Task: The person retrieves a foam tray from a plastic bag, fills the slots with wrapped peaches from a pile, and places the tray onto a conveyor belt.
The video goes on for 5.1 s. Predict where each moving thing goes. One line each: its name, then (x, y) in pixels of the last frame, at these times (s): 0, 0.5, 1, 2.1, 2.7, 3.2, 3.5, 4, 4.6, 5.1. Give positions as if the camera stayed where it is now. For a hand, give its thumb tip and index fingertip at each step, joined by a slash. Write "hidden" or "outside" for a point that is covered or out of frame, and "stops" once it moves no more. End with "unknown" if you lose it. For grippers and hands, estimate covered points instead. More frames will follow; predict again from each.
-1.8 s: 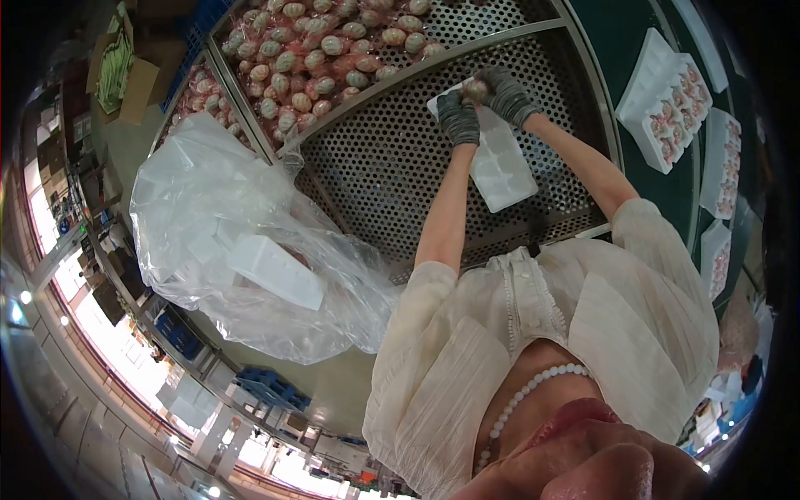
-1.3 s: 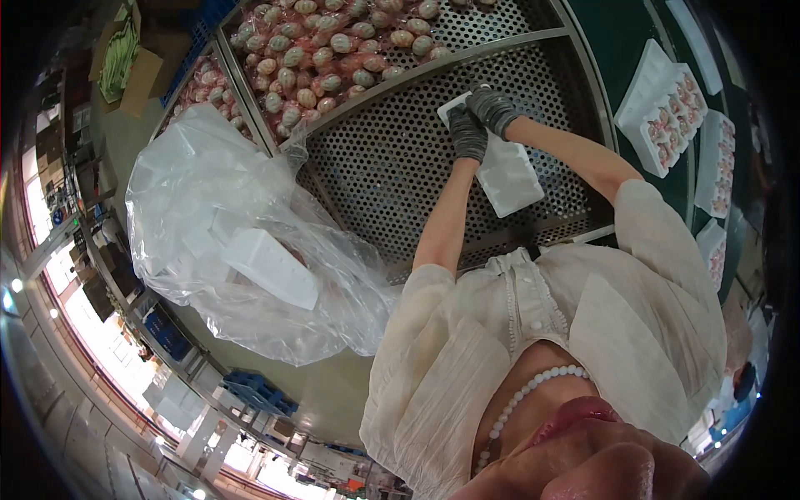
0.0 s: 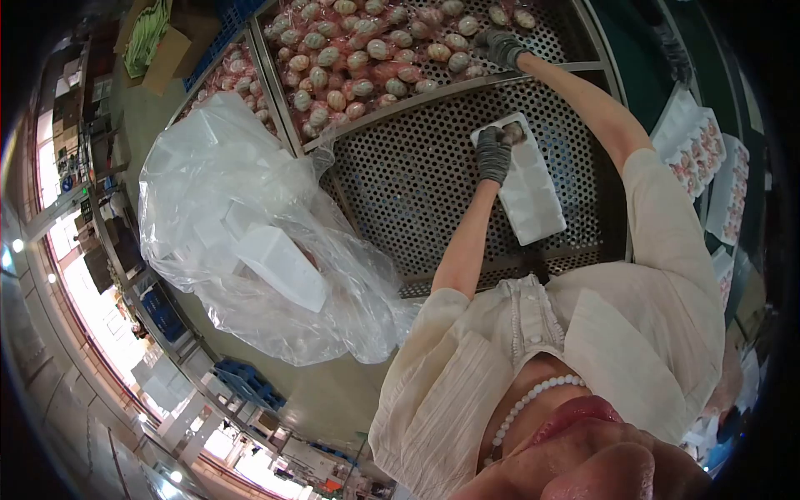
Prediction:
white foam tray: (520, 177) (520, 178) (520, 178) (520, 178) (528, 187) (530, 185) (531, 185) stops
wrapped peach: (475, 71) (475, 71) (472, 74) (493, 145) (504, 151) stops
wrapped peach: (459, 61) (459, 61) (459, 61) (459, 61) (459, 61) (459, 63) (469, 48) (545, 157) (535, 167) (537, 163)
left hand: (506, 138)/(500, 136) (462, 79)/(448, 75) (458, 87)/(457, 84) (488, 164)/(485, 150) (491, 151)/(476, 148) (505, 155)/(492, 151) (501, 153)/(480, 145) (514, 155)/(513, 156) (526, 179)/(524, 170) (532, 169)/(518, 170)
right hand: (476, 51)/(477, 46) (494, 51)/(501, 54) (493, 54)/(492, 41) (495, 153)/(498, 140) (508, 115)/(508, 112) (448, 58)/(462, 60) (471, 44)/(469, 43) (546, 163)/(549, 147) (539, 174)/(543, 160) (549, 134)/(550, 126)

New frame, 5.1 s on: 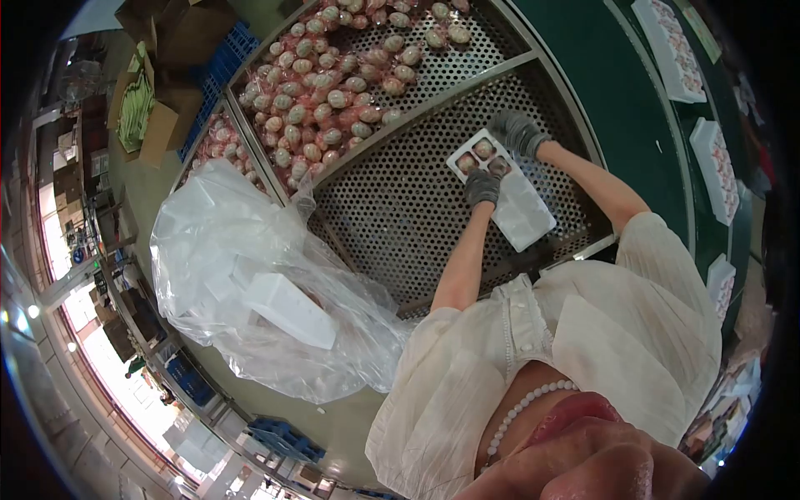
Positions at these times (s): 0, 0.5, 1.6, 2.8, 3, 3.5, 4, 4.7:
wrapped peach: (459, 34) (455, 33) (477, 181) stops
wrapped peach: (436, 37) (436, 37) (436, 37) (436, 37) (436, 37) (423, 42) (454, 75) (527, 208)
left hand: (496, 172)/(484, 177) (499, 173)/(476, 169) (476, 189)/(471, 184) (479, 186)/(475, 188) (483, 181)/(462, 185) (485, 185)/(466, 176) (482, 184)/(463, 174) (520, 199)/(522, 201)
right hand: (498, 134)/(498, 127) (454, 38)/(449, 24) (483, 189)/(480, 172) (482, 178)/(487, 175) (483, 161)/(482, 157) (415, 41)/(428, 34) (452, 85)/(454, 62) (527, 216)/(524, 196)

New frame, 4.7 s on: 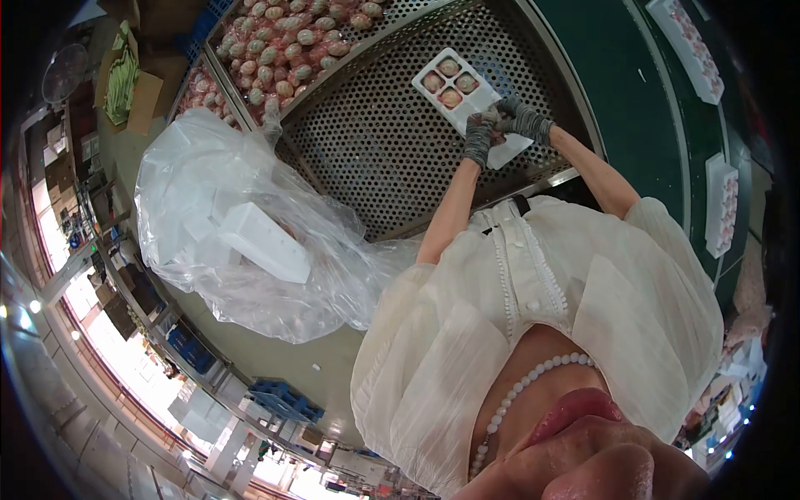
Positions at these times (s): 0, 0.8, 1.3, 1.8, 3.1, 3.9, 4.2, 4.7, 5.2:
white foam tray: (472, 107) (472, 107) (472, 107) (475, 108) (457, 100) (459, 107) stops
wrapped peach: (495, 120) (477, 99) (480, 101) (481, 101) (475, 102) stops
wrapped peach: outside outside outside outside outside (462, 115) (466, 111) (453, 111) (453, 114)
left hand: (488, 113)/(491, 116) (475, 117)/(468, 105) (479, 118)/(472, 103) (483, 117)/(476, 109) (463, 113)/(458, 109) (452, 116)/(453, 117) (452, 117)/(451, 118) (446, 123)/(443, 119) (451, 123)/(446, 126)
right hand: (493, 124)/(491, 107) (478, 104)/(482, 86) (480, 99)/(482, 92) (479, 97)/(488, 100) outside (459, 123)/(458, 102) (459, 123)/(460, 104) (453, 115)/(449, 97) (455, 116)/(457, 112)

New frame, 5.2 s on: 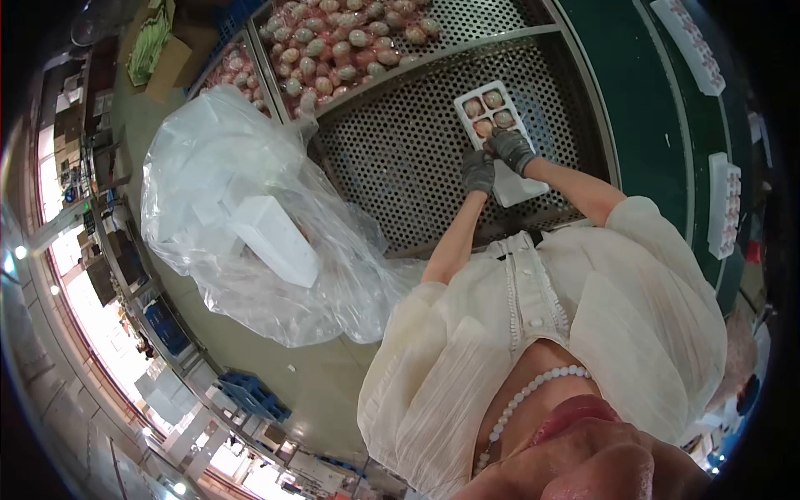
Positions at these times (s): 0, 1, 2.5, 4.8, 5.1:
wrapped peach: (429, 26) (426, 25) (523, 161) stops
wrapped peach: (415, 35) (415, 35) (415, 35) (507, 103) (514, 171)
left hand: (488, 156)/(482, 157) (493, 153)/(478, 144) (513, 173)/(513, 161) (497, 138)/(505, 135) (503, 166)/(500, 166)
right hand: (494, 150)/(497, 147) (429, 28)/(427, 21) (527, 163)/(525, 152) (513, 97)/(503, 98) (514, 172)/(514, 165)

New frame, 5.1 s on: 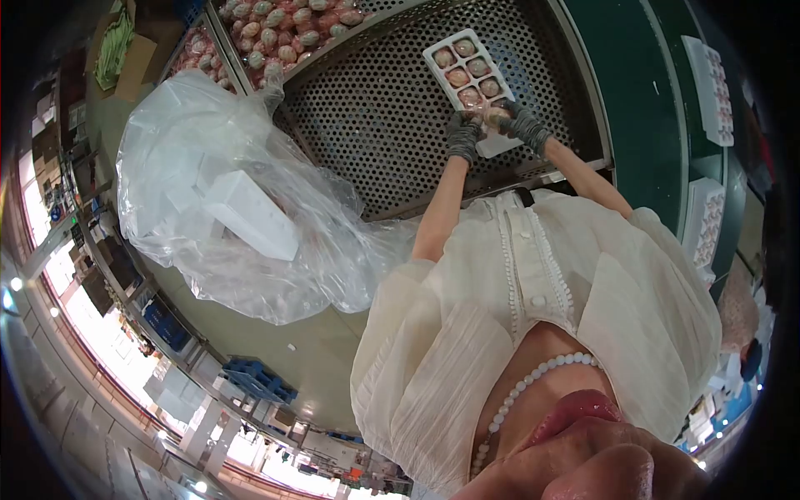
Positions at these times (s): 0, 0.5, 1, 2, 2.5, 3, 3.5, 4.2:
wrapped peach: hidden hidden hidden hidden hidden outside (310, 1) (495, 125)
left hand: (480, 114)/(476, 114) (478, 130)/(476, 128) (478, 130)/(474, 114) (475, 124)/(464, 120) (411, 62)/(407, 65) outside (306, 5)/(303, 5) (487, 116)/(491, 115)
right hand: (492, 118)/(492, 111) (483, 123)/(479, 111) (477, 124)/(475, 116) (480, 121)/(486, 119) outside outside outside (490, 105)/(489, 94)

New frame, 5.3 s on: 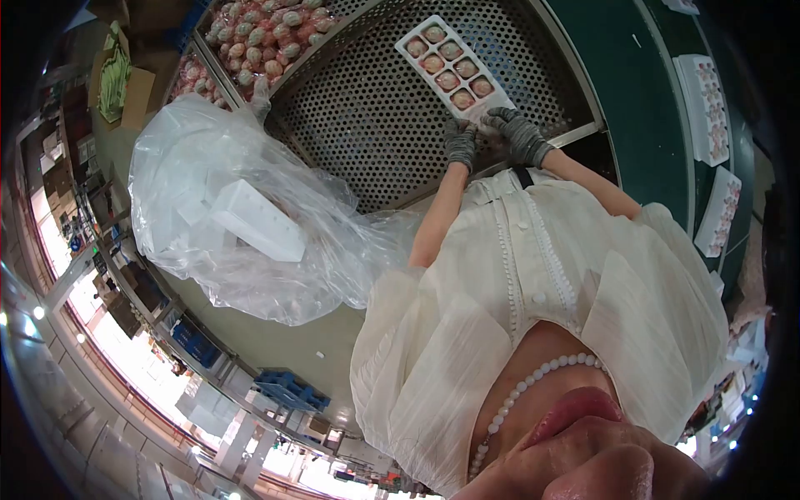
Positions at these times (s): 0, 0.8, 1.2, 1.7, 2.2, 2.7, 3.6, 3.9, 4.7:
wrapped peach: (489, 130) (501, 111) (496, 107) (495, 106) (495, 105) (495, 105) (495, 105) hidden hidden
wrapped peach: hidden hidden hidden hidden hidden (299, 32) (452, 90) (476, 112) (471, 119)
left hand: (471, 126)/(468, 124) (485, 109)/(486, 109) (488, 116)/(486, 105) (498, 123)/(493, 116) (364, 58)/(363, 54) (320, 33)/(307, 16) (427, 94)/(434, 96) (465, 117)/(460, 117) (469, 137)/(465, 119)
right hand: (497, 137)/(491, 110) (498, 114)/(508, 100) (493, 106)/(501, 95) (492, 110)/(494, 105) (457, 50)/(457, 44) outside (448, 87)/(442, 77) (471, 118)/(477, 97) (473, 122)/(472, 112)

